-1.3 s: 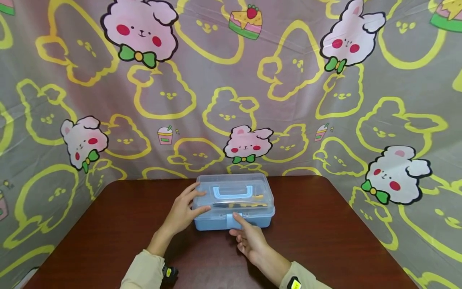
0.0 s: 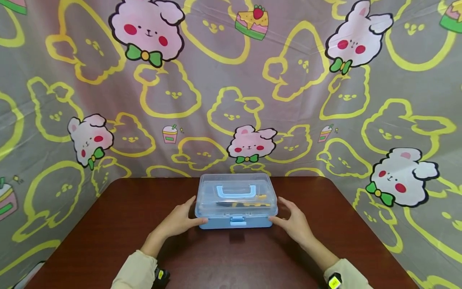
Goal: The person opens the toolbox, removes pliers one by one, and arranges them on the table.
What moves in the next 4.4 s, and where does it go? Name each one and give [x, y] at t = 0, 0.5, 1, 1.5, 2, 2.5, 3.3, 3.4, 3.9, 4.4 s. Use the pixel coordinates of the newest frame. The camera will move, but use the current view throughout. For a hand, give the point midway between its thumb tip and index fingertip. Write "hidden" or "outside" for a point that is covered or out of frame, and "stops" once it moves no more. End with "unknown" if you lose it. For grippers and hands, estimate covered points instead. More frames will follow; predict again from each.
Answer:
left hand: [201, 206] [203, 206] [202, 200] [199, 198] [197, 190] [197, 177] [198, 164] [198, 164] [201, 169] [202, 172]
right hand: [273, 208] [269, 209] [274, 203] [275, 197] [275, 190] [276, 179] [269, 164] [268, 165] [265, 169] [263, 174]

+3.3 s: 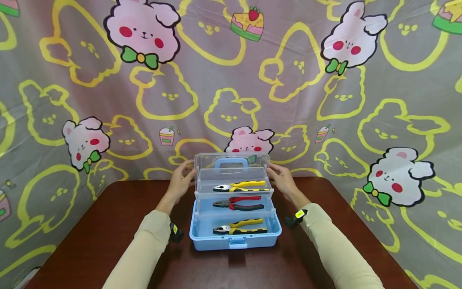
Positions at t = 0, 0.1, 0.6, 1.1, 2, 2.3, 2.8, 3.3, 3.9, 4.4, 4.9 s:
yellow and black pliers: [240, 187] [240, 187] [240, 187] [240, 187] [240, 187] [240, 187] [240, 187] [240, 187] [242, 174] [240, 174] [243, 171]
left hand: [195, 166] [196, 166] [199, 170] [200, 174] [201, 178] [195, 179] [193, 179] [202, 209] [207, 219] stops
right hand: [266, 165] [265, 166] [263, 170] [261, 175] [260, 179] [269, 173] [271, 161] [247, 167] [240, 179] stops

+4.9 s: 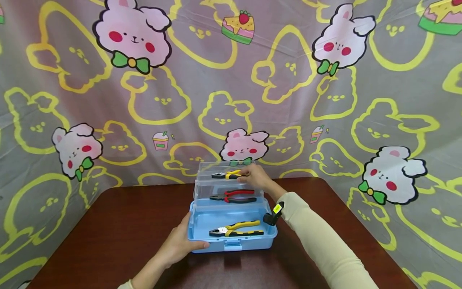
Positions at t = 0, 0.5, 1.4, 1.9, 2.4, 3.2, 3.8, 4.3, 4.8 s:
yellow and black pliers: [234, 174] [242, 169] [265, 167] [281, 173] [290, 180] [300, 189] [301, 194] stops
right hand: [236, 178] [245, 174] [267, 171] [283, 177] [292, 185] [302, 194] [304, 199] [305, 199] [303, 195]

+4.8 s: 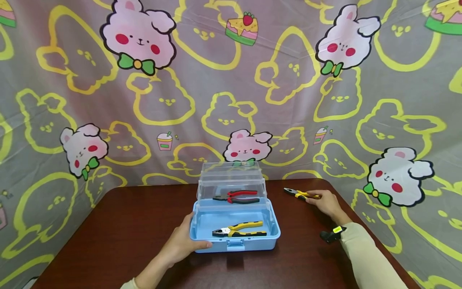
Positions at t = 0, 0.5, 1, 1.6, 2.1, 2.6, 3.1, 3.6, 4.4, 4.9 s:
right hand: [307, 196] [299, 190] [285, 188] [273, 187] [264, 187] [248, 191] [242, 193] [241, 197] [242, 193] [247, 191]

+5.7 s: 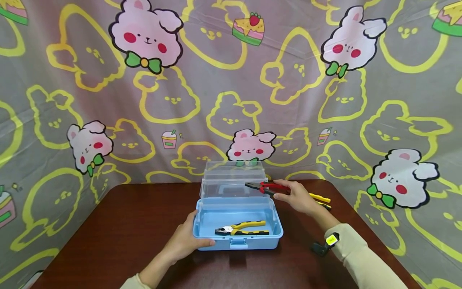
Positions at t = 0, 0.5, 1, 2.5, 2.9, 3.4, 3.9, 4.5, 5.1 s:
red and black pliers: [269, 189] [286, 187] [300, 192] [307, 208] stops
right hand: [274, 189] [291, 189] [305, 194] [312, 211] [312, 211] [310, 199] [304, 197] [288, 197] [269, 205]

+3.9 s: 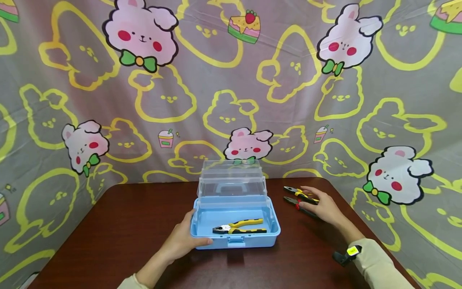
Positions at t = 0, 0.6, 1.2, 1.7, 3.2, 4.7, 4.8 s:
yellow and black pliers: [238, 227] [238, 227] [238, 227] [238, 227] [238, 227] [237, 219] [238, 218]
right hand: [301, 195] [285, 195] [267, 203] [253, 212] [241, 228] [241, 220] [242, 219]

